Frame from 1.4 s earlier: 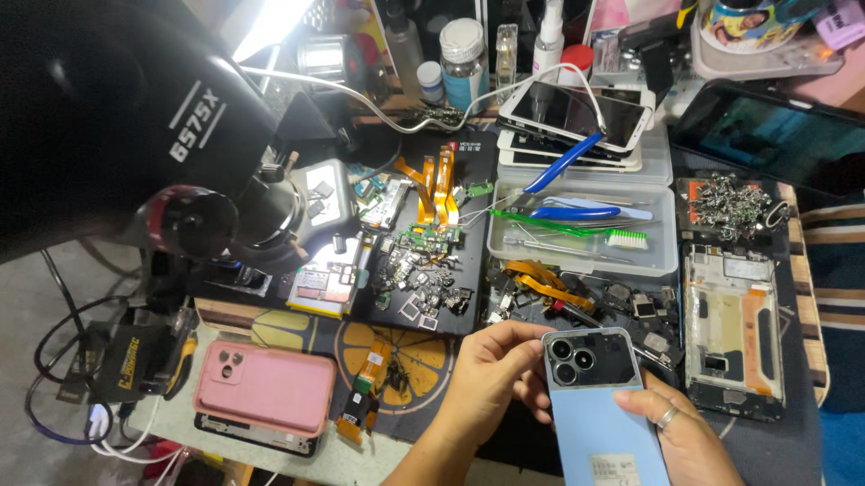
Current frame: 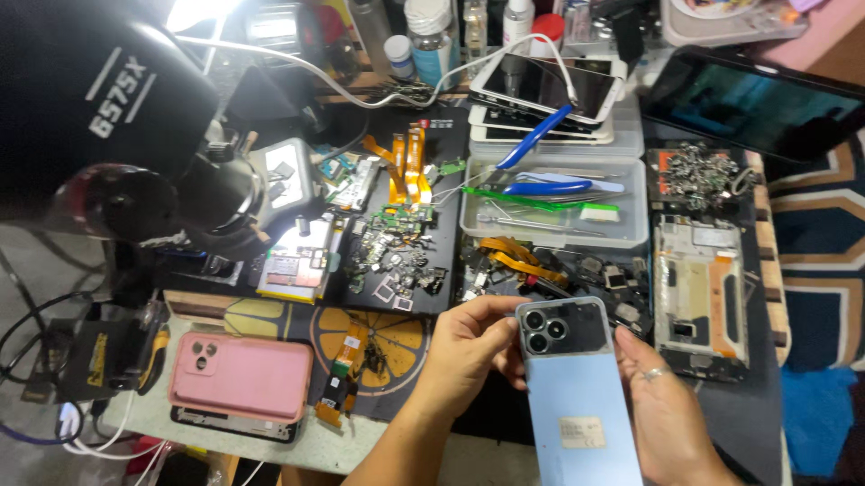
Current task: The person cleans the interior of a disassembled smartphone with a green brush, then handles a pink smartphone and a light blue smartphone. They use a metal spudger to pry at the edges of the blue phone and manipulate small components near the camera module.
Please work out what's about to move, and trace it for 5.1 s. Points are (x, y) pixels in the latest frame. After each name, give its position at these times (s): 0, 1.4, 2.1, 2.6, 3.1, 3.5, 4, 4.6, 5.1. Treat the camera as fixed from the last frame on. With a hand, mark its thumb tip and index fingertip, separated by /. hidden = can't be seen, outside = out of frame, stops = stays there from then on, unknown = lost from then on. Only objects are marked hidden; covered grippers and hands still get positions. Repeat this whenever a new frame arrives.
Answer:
light blue smartphone: (578, 398) (558, 377) (572, 369) (571, 380) (556, 386) (549, 378) (547, 383) (570, 390) (565, 387)
left hand: (514, 320)/(531, 309) (496, 305)/(511, 285) (484, 307)/(498, 284) (502, 326)/(496, 285) (515, 332)/(514, 299) (515, 331)/(516, 298) (517, 337)/(522, 295) (517, 332)/(528, 299) (511, 333)/(522, 298)
right hand: (623, 336)/(570, 346) (576, 399)/(551, 338) (616, 366)/(559, 332) (603, 380)/(572, 341) (564, 412)/(551, 345) (556, 420)/(553, 346) (551, 428)/(562, 338) (525, 425)/(606, 297) (521, 426)/(597, 288)

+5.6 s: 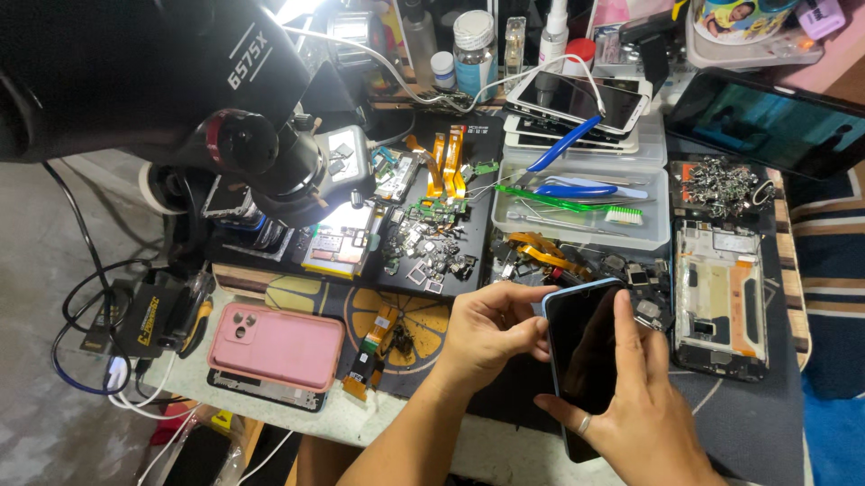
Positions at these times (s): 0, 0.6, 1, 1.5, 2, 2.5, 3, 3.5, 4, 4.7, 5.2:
light blue smartphone: (585, 364) (587, 366) (587, 365) (584, 367) (580, 366) (579, 368) (582, 343) (600, 330) (601, 325) (606, 331) (602, 334)
left hand: (543, 322)/(553, 293) (541, 319)/(553, 294) (542, 320)/(553, 295) (544, 319)/(556, 293) (543, 318)/(553, 295) (541, 318)/(548, 300) (538, 363)/(552, 318) (579, 348)/(588, 327) (587, 349)/(589, 327) (591, 359)/(591, 336) (592, 364)/(581, 350)
right hand: (538, 408)/(633, 286) (541, 402)/(637, 285) (540, 404)/(634, 285) (542, 404)/(630, 283) (542, 404)/(626, 286) (540, 406)/(622, 283) (559, 378)/(620, 282) (600, 342)/(611, 275) (604, 341)/(614, 274) (603, 348)/(617, 285) (598, 357)/(615, 295)

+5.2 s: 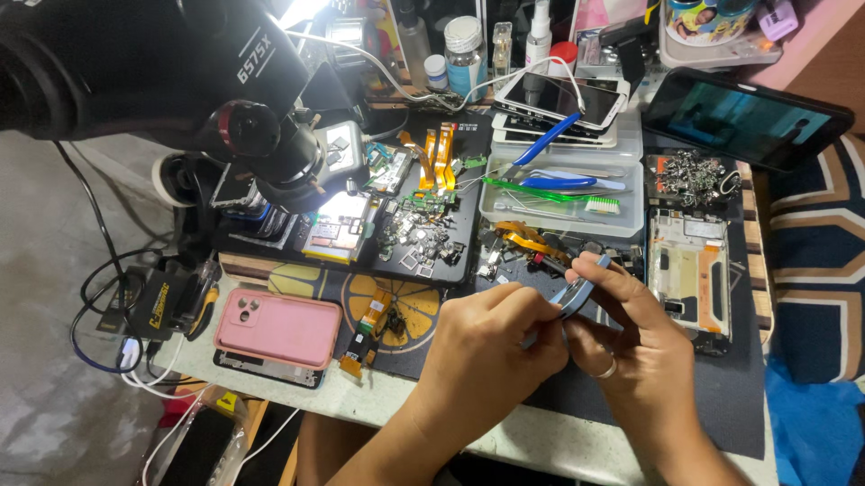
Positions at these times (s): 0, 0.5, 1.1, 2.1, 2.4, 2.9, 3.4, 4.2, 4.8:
light blue smartphone: (570, 304) (568, 308) (563, 309) (571, 349) (527, 384) (526, 385) (522, 389) (525, 384) (537, 359)
metal spudger: (547, 215) (547, 215) (547, 215) (547, 215) (547, 215) hidden hidden hidden (520, 174)
left hand: (560, 328)/(549, 315) (556, 330)/(548, 314) (550, 336)/(548, 317) (547, 357)/(555, 341) (483, 248)/(504, 240) (540, 159)/(541, 150) (537, 204)/(558, 197) (562, 199)/(556, 206) (501, 150)/(494, 130)
right hand: (569, 325)/(586, 271) (568, 325)/(586, 272) (567, 334)/(584, 270) (581, 376)/(594, 333) (519, 423)/(546, 375) (520, 410)/(540, 392) (525, 406)/(530, 400) (521, 405)/(532, 401) (542, 385)/(569, 347)

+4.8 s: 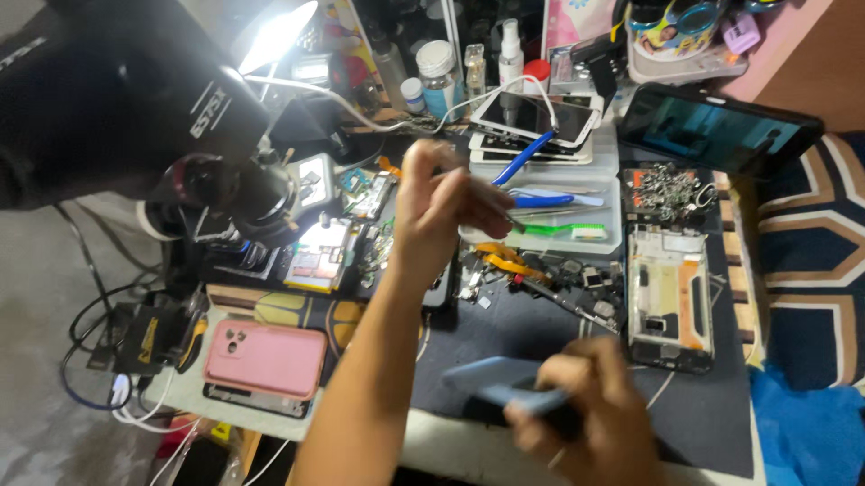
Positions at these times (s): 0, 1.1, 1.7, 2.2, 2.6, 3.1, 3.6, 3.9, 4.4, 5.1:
light blue smartphone: (511, 386) (489, 370) (492, 371) (493, 372) stops
metal spudger: (484, 203) (478, 460) (479, 457) (481, 455) (481, 454) (483, 446) (482, 437) (482, 437) (481, 431) (491, 446)
left hand: (465, 178)/(458, 159) (527, 418)/(520, 419) (530, 418)/(521, 419) (536, 419)/(524, 420) (535, 421)/(523, 422) (533, 412)/(522, 418) (531, 410)/(519, 415) (531, 411)/(519, 416) (533, 409)/(522, 414) (541, 414)/(532, 419)
right hand: (517, 413)/(543, 373) (547, 380)/(544, 367) stops

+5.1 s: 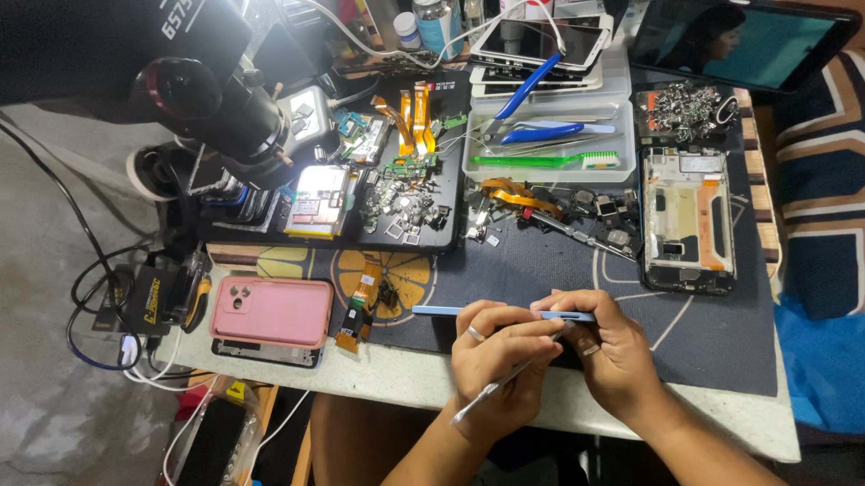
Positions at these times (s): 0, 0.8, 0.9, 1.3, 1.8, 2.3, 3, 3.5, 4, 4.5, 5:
metal spudger: (507, 377) (482, 377) (469, 377) (488, 383) (488, 381) (486, 380) (486, 392) (494, 408) (431, 359) (482, 374) (491, 375)
left hand: (558, 340)/(549, 345) (528, 322)/(526, 327) (527, 333)/(513, 340) (538, 353)/(526, 358) (542, 352)/(526, 355) (541, 352)/(525, 358) (535, 350)/(531, 357) (538, 353)/(531, 357) (469, 336)/(446, 338) (528, 337)/(517, 335) (540, 338)/(538, 339)

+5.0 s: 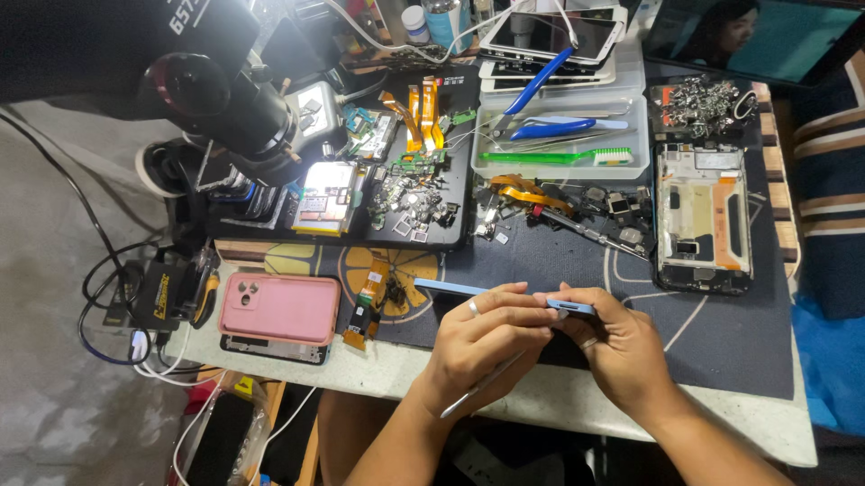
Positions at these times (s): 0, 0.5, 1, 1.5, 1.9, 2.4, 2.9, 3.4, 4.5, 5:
light blue smartphone: (504, 294) (505, 298) (506, 302) (502, 307) (504, 306) (503, 309) (504, 307) (504, 308) (505, 306) (501, 324)
metal spudger: (497, 370) (498, 371) (502, 364) (503, 351) (499, 393) (497, 381) (503, 404) (492, 395) (451, 387) (386, 347)
left hand: (546, 333)/(544, 334) (549, 337)/(545, 338) (550, 341)/(545, 337) (548, 342)/(545, 333) (551, 347)/(541, 350) (541, 348)/(546, 344) (543, 356)/(542, 350) (537, 350)/(532, 352) (489, 340)/(479, 344) (433, 298)/(433, 284)
right hand: (559, 316)/(554, 299) (558, 320)/(553, 301) (559, 321)/(550, 300) (555, 325)/(546, 302) (557, 325)/(548, 303) (558, 330)/(547, 309) (557, 325)/(548, 305) (554, 325)/(548, 304) (553, 326)/(548, 304) (569, 347)/(548, 334)

